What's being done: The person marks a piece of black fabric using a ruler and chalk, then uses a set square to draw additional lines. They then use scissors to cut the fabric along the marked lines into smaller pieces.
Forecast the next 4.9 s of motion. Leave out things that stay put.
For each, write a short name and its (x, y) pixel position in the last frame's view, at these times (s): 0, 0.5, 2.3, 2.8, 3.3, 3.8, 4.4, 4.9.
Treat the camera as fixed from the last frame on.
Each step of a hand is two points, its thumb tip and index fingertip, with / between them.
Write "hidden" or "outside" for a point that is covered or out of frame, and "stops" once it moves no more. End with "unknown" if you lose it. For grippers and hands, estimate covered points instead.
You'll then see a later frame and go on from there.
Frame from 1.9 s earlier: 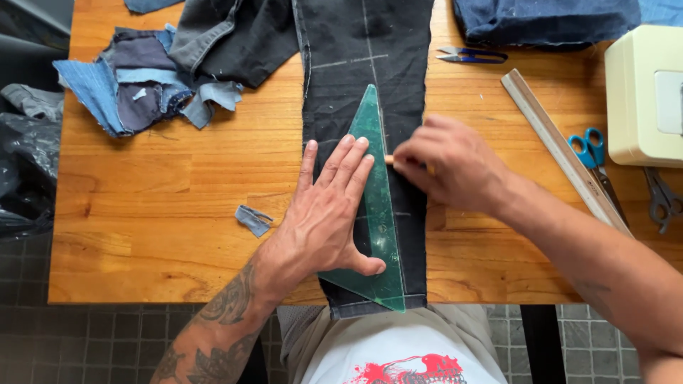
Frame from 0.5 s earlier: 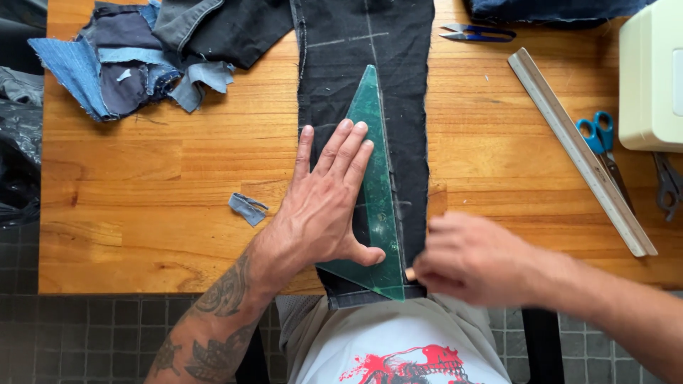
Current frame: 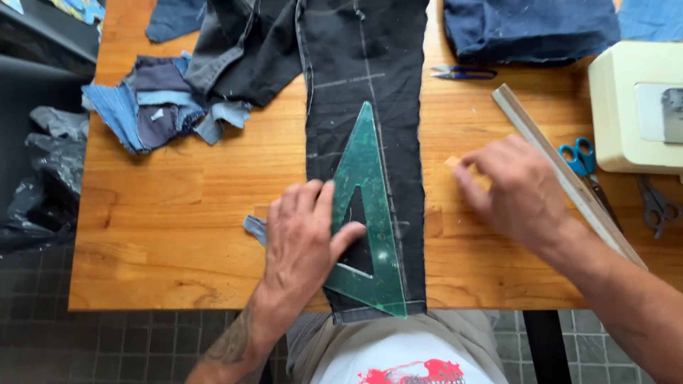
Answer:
green set square: (363, 224) (342, 221) (206, 186) stops
orange chalk piece: (454, 163) (502, 135) stops
blue-handled scissors: (588, 179) (588, 179) hidden (414, 317) (425, 379) (440, 314) (362, 276) (335, 267)
black chalk-marked fabric: (365, 133) (365, 133) (374, 142) (369, 155) (369, 155) (374, 163) (349, 149) (338, 141)
left hand: (365, 232)/(331, 183) (320, 211)/(297, 189) (422, 298)/(414, 264) (416, 309)/(418, 311) (417, 366)/(414, 354) (354, 277)/(343, 280) (287, 245)/(264, 217) (305, 269)/(303, 259)
right hand: (452, 167)/(466, 169) (496, 141)/(513, 132) unknown

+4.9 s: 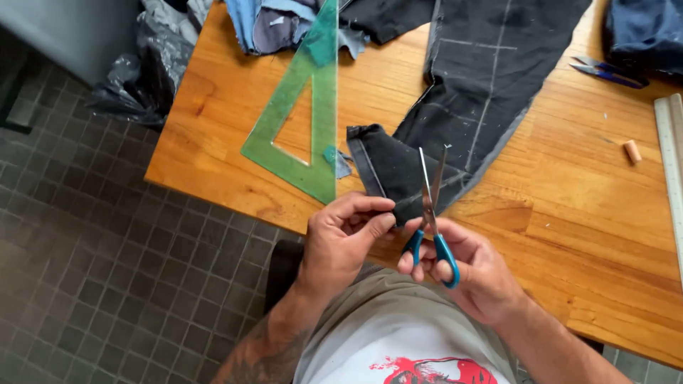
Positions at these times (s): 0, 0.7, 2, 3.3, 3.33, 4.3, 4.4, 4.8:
blue-handled scissors: (431, 224) (392, 259) (381, 252) (387, 253) (388, 253) (502, 152) (509, 147) (509, 146)
black chalk-marked fabric: (470, 101) (458, 104) (456, 98) (454, 97) (456, 96) (507, 31) stops
left hand: (390, 219)/(391, 208) (364, 215)/(340, 202) (364, 225)/(353, 210) (365, 205)/(363, 213) (364, 204)/(363, 211) (499, 110)/(481, 118) (511, 106)/(492, 115) (513, 79)/(500, 76)
right hand: (438, 273)/(408, 230) (401, 298)/(381, 274) (394, 290)/(375, 266) (409, 286)/(380, 262) (409, 286)/(380, 261) (505, 194)/(490, 150) (509, 189)/(497, 146) (507, 186)/(499, 145)

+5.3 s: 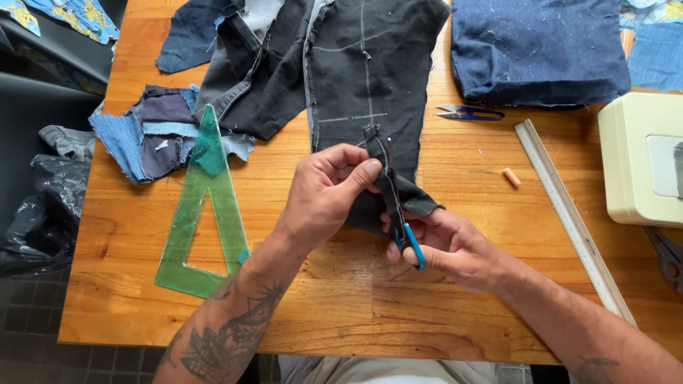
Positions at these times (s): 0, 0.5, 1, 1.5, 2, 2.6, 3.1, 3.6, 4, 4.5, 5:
blue-handled scissors: (403, 219) (400, 214) (404, 210) (405, 209) (403, 212) (400, 203) (400, 200) (400, 201) (405, 198) (446, 196) (404, 216)
black chalk-marked fabric: (366, 107) (368, 105) (369, 106) (368, 109) (368, 112) (365, 109) (365, 112) (365, 103) (368, 109) (366, 130) (363, 175)
left hand: (380, 163)/(382, 164) (379, 158)/(381, 162) (386, 162)/(391, 168) (387, 167)/(389, 172) (378, 157)/(376, 168) (381, 164)/(376, 173) (383, 180)/(379, 186) (378, 169)/(371, 173) (390, 179)/(383, 188) (360, 251)/(360, 249) (332, 216)/(300, 194)
right hand: (409, 255)/(387, 214) (404, 248)/(383, 207) (405, 243)/(386, 200) (413, 245)/(394, 207) (411, 242)/(390, 206) (403, 238)/(384, 203) (411, 237)/(388, 203) (412, 241)/(390, 205) (415, 240)/(391, 203) (459, 245)/(436, 199) (411, 260)/(389, 218)

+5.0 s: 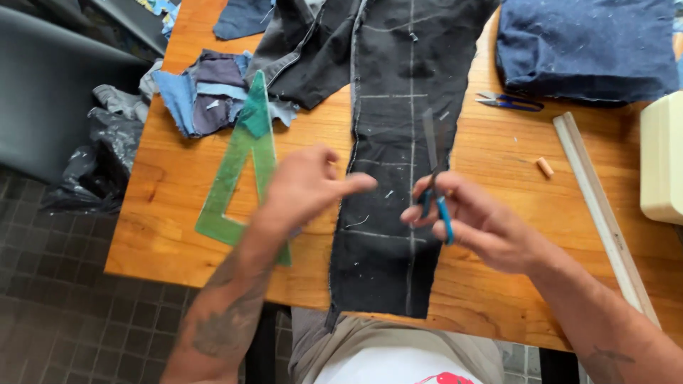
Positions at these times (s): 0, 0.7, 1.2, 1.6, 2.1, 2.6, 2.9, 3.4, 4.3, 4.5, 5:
blue-handled scissors: (435, 187) (482, 138) (476, 167) (505, 154) (457, 172) (434, 192) (421, 250) (414, 256) (399, 233) (401, 240) (405, 237)
black chalk-marked fabric: (400, 144) (408, 113) (408, 104) (417, 87) (410, 95) (410, 99) (409, 106) (404, 105) (407, 109) (407, 111) (405, 115)
left hand: (365, 184)/(334, 163) (349, 119)/(350, 91) (395, 129)/(406, 115) (332, 55)/(391, 73) (348, 95)/(365, 93) (358, 176)/(348, 164) (344, 167)/(356, 163) (380, 182)/(381, 197) (385, 194)/(391, 214) (386, 192)/(401, 197) (389, 200)/(398, 215)
right hand: (438, 227)/(420, 188) (482, 171)/(466, 139) (498, 216)/(451, 170) (482, 201)/(477, 154) (443, 210)/(443, 165) (437, 232)/(421, 200) (434, 279)/(407, 262) (426, 290)/(397, 272) (402, 252)/(382, 250) (405, 261)/(387, 255) (409, 258)/(390, 254)

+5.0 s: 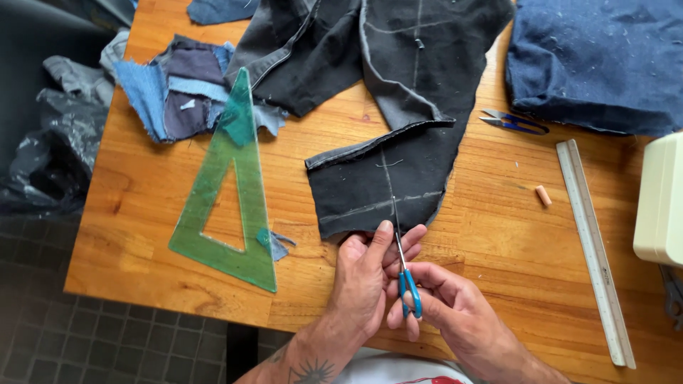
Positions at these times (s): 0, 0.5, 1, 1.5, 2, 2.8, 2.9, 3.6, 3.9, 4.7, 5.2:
blue-handled scissors: (403, 266) (405, 269) (405, 260) (405, 258) (405, 247) (412, 227) (409, 226) (410, 199) (410, 193) (399, 189) (399, 188)
black chalk-marked fabric: (411, 130) (407, 133) (407, 135) (407, 135) (408, 137) (416, 133) (414, 133) (418, 128) (418, 125) (419, 116) (418, 108)
left hand: (387, 223)/(395, 236) (388, 223)/(395, 236) (391, 229)/(406, 241) (392, 231)/(411, 239) (393, 236)/(406, 269) (395, 240)/(404, 260) (396, 241)/(409, 259) (396, 242)/(416, 232) (399, 244)/(424, 239) (381, 197)/(361, 204) (373, 136)/(374, 128)
right hand: (408, 292)/(386, 281) (412, 300)/(389, 281) (410, 288)/(387, 274) (412, 288)/(391, 278) (414, 276)/(393, 261) (423, 255)/(397, 239) (422, 254)/(396, 237) (426, 224)/(398, 211) (424, 218)/(399, 203) (408, 220)/(390, 198) (406, 220)/(387, 194)

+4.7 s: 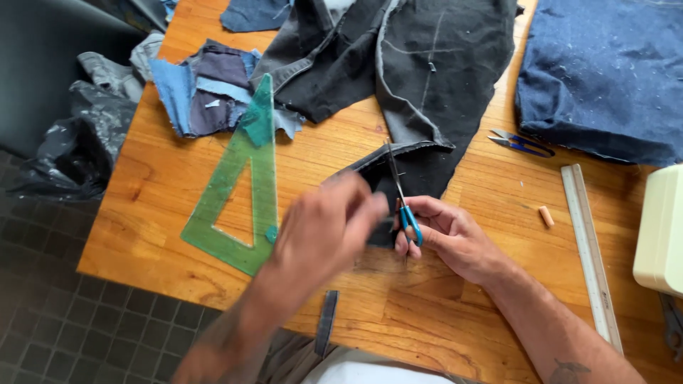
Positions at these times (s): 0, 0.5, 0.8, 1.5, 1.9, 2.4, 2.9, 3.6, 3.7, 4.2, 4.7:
black chalk-marked fabric: (425, 133) (425, 125) (423, 125) (425, 120) (422, 121) stops
left hand: (384, 206)/(365, 213) (381, 149)/(382, 142) (378, 137)/(382, 134) (390, 164)/(389, 135) (389, 177)/(398, 133) (386, 183)/(401, 127) (385, 185)/(398, 147) (383, 200)/(397, 153) (383, 199)/(397, 152) (386, 201)/(402, 156) (384, 204)/(402, 162)

